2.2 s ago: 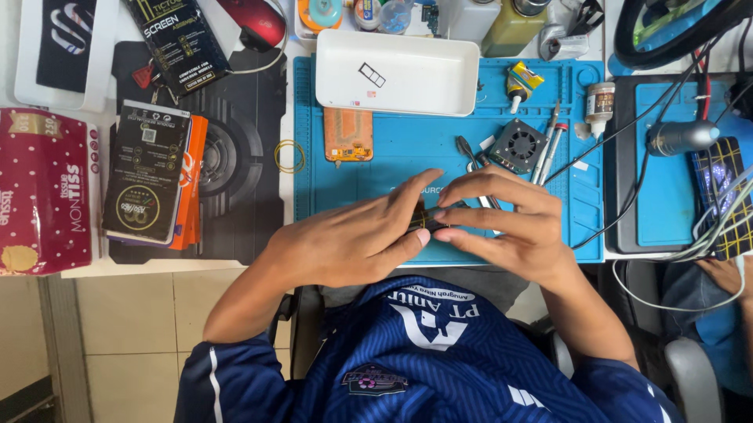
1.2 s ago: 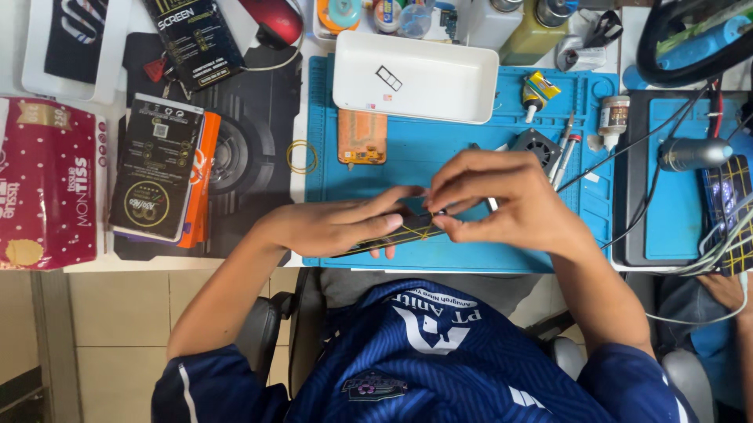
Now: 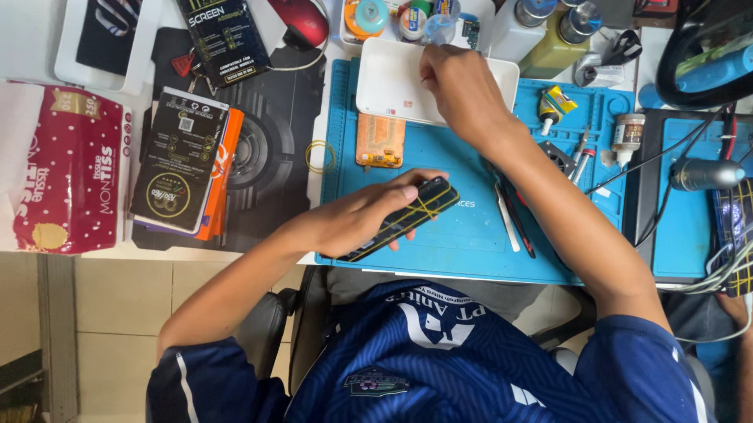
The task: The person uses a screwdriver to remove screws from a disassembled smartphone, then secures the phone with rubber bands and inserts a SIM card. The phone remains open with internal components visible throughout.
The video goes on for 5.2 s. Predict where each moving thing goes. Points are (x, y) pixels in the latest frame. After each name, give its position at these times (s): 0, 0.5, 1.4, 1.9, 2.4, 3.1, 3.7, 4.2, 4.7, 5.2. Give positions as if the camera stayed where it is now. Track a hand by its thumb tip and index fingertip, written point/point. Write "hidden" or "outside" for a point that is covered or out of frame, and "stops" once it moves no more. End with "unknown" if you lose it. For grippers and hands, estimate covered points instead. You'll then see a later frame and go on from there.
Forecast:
black smartphone wrapped in yellow rubber bands: (394, 220) (398, 233) (383, 239) (400, 225) (413, 223) (413, 222) (417, 219) (419, 213) (420, 211) (418, 217)
left hand: (413, 188)/(448, 180) (416, 200)/(449, 192) (384, 210)/(423, 198) (395, 194)/(435, 179) (412, 195)/(450, 183) (412, 193)/(450, 182) (415, 189)/(452, 182) stops
right hand: (432, 80)/(429, 70) (422, 88)/(421, 75) (424, 108)/(423, 103) (430, 112)/(429, 101) (445, 120)/(452, 116) (446, 95)/(439, 88) (452, 121)/(451, 113) (455, 105)/(459, 99) (439, 106)/(433, 102) (434, 93)/(435, 93)

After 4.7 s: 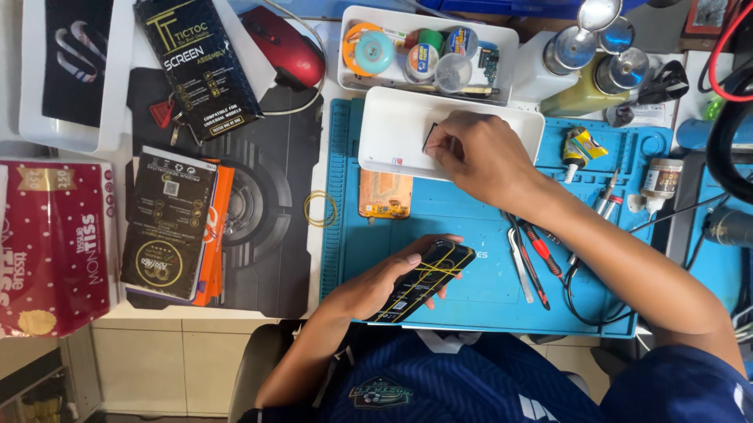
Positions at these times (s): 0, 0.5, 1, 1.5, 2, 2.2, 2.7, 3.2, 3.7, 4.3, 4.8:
right hand: (443, 154)/(436, 148) (436, 142)/(437, 140) (433, 146)/(433, 138) (427, 145)/(426, 132) (434, 143)/(424, 137) (410, 160)/(404, 150) (409, 154)/(405, 149) (440, 146)/(429, 138) (435, 137)/(427, 135) (452, 135)/(430, 135) (458, 143)/(449, 130)

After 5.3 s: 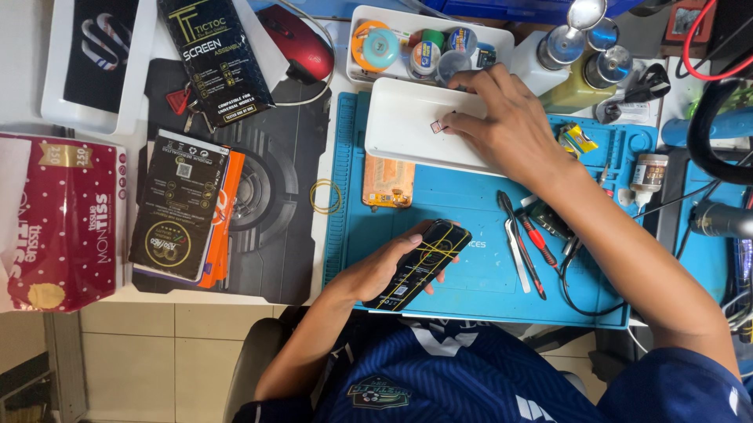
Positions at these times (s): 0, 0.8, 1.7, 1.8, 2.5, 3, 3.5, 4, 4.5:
small red and white SIM card: (437, 126) (438, 119) (440, 119) (440, 119) (439, 120) (439, 117) (439, 117) (438, 128) (455, 133)
left hand: (420, 235)/(452, 228) (417, 233)/(451, 228) (416, 232)/(450, 228) (416, 232)/(450, 228) (416, 233)/(450, 227) (416, 233)/(448, 227) (415, 234)/(447, 226) (412, 233)/(446, 230) (407, 219)/(443, 231)
right hand: (455, 134)/(447, 121) (446, 127)/(448, 110) (450, 124)/(455, 98) (450, 127)/(451, 109) (451, 130)/(445, 117) (452, 126)/(453, 113) (448, 123)/(453, 110) (451, 131)/(451, 120) (465, 136)/(466, 130)

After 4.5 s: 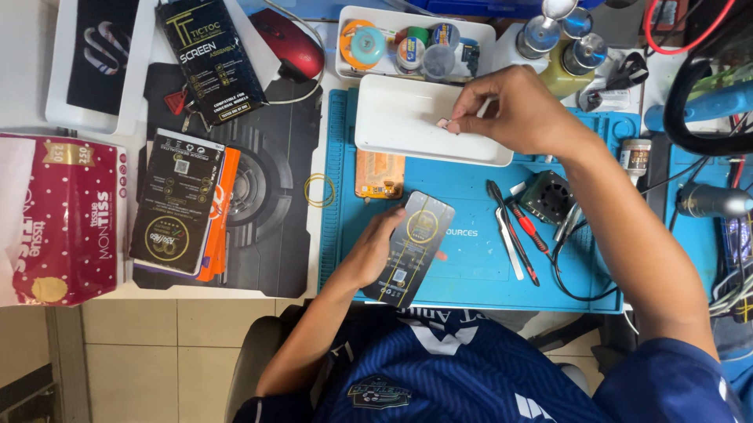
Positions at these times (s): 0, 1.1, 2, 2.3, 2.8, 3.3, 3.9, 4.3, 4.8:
black smartphone wrapped in yellow rubber bands: (408, 249) (456, 251) (464, 240) (463, 238) (460, 230) stops
small red and white SIM card: (444, 122) (465, 211) (475, 216) (475, 218) (472, 218) stops
left hand: (401, 207)/(436, 220) (457, 214)/(470, 204) (470, 220)/(473, 215) (473, 221)/(473, 217) (470, 218)/(463, 216) stops
right hand: (454, 125)/(454, 118) (483, 220)/(480, 208) (488, 226)/(484, 213) (487, 227)/(482, 217) (482, 228)/(479, 217) (476, 226)/(474, 214) (473, 229)/(466, 211) (477, 222)/(470, 209) (479, 222)/(469, 209)

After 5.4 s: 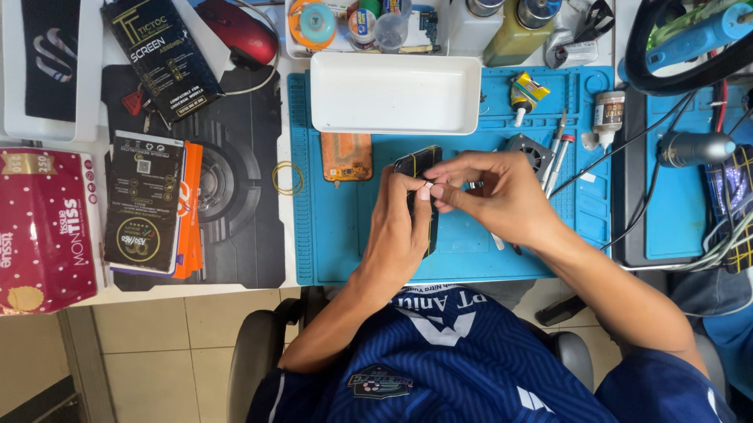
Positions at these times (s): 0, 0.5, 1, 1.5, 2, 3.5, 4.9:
black smartphone wrapped in yellow rubber bands: (419, 203) (417, 202) (415, 203) (414, 202) (413, 200) (414, 258) (401, 271)
small black SIM tray frame: (432, 187) (430, 186) (429, 186) (429, 186) (432, 189) (458, 210) (455, 247)
small red and white SIM card: (428, 186) (427, 185) (427, 186) (427, 187) (429, 189) (454, 211) (454, 249)
left hand: (427, 189)/(419, 186) (427, 188)/(417, 185) (423, 189)/(416, 189) (426, 189)/(414, 187) (427, 189)/(413, 188) (433, 256)/(439, 190) (446, 273)/(436, 228)
right hand: (438, 193)/(428, 175) (438, 187)/(430, 179) (438, 191)/(432, 182) (438, 194)/(433, 179) (443, 196)/(441, 175) (473, 205)/(463, 188) (468, 243)/(456, 234)

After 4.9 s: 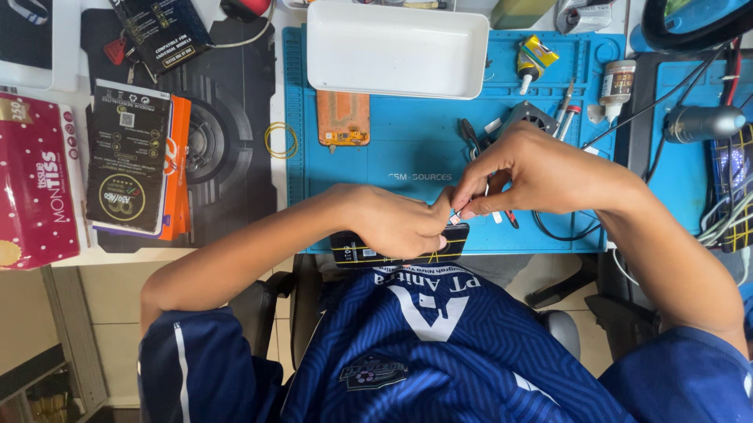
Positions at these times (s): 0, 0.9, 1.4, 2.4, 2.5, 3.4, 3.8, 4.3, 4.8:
black smartphone wrapped in yellow rubber bands: (398, 244) (401, 252) (398, 245) (398, 225) (397, 223) (405, 227) (405, 229) (471, 175) (446, 154)
small black SIM tray frame: (455, 217) (462, 231) (458, 222) (456, 188) (455, 190) hidden hidden hidden hidden
small red and white SIM card: (454, 219) (462, 233) (460, 219) (456, 191) (455, 189) hidden hidden hidden hidden
left hand: (445, 246)/(435, 201) (445, 256)/(436, 229) (444, 246)/(432, 215) (445, 218)/(441, 149) (448, 213)/(448, 150) (454, 211)/(462, 154) (452, 210)/(455, 159) (449, 138)/(450, 76) (419, 144)/(414, 82)
right hand: (470, 212)/(456, 203) (472, 233)/(452, 222) (459, 217)/(447, 208) (471, 199)/(458, 173) (473, 213)/(461, 170) (470, 202)/(454, 189) (474, 201)/(461, 189) (526, 224)/(453, 150) (477, 234)/(422, 182)

